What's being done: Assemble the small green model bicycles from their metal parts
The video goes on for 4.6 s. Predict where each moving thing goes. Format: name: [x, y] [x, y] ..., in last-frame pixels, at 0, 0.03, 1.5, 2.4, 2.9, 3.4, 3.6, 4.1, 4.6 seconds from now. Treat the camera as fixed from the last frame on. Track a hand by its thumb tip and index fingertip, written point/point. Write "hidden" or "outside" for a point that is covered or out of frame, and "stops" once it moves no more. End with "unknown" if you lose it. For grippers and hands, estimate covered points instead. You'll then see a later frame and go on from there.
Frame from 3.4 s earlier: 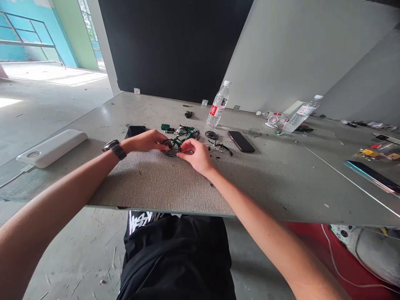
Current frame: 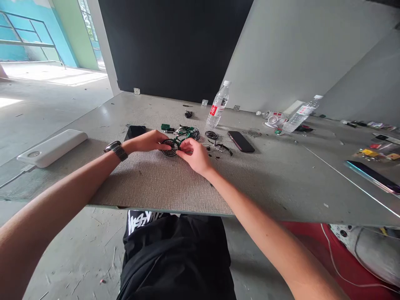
green model bicycle: [177, 141] [177, 141] [181, 141] [174, 109] [169, 112] stops
left hand: [171, 150]/[166, 151] [171, 149]/[165, 151] [176, 147]/[168, 148] [166, 110]/[163, 111] [164, 115]/[160, 117] [155, 109]/[153, 110] [161, 116]/[160, 119] [184, 147]/[180, 145] [184, 147]/[180, 147]
right hand: [175, 152]/[181, 148] [175, 152]/[181, 149] [198, 136]/[193, 129] [206, 131]/[208, 127] [203, 136]/[204, 129] [203, 138]/[201, 135] [201, 139]/[199, 139] [196, 143]/[193, 142] [193, 147]/[191, 146]

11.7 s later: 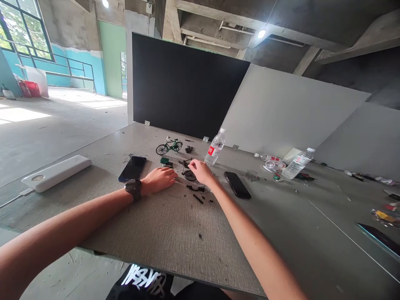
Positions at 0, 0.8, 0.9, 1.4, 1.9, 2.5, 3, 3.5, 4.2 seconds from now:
dark model bicycle frame: [186, 165] [187, 176] [186, 179] [184, 179] [178, 177] [179, 179] stops
left hand: [175, 180]/[175, 179] [183, 178]/[183, 181] [184, 185]/[182, 183] [185, 189]/[186, 186] [183, 185]/[181, 177] [184, 187]/[181, 179] stops
right hand: [190, 165]/[190, 168] [189, 175]/[187, 174] [189, 176]/[185, 175] [188, 176]/[182, 171] [220, 180]/[215, 174] [222, 180]/[219, 179] [218, 178]/[217, 178] [211, 171]/[208, 170] [190, 177]/[187, 177]

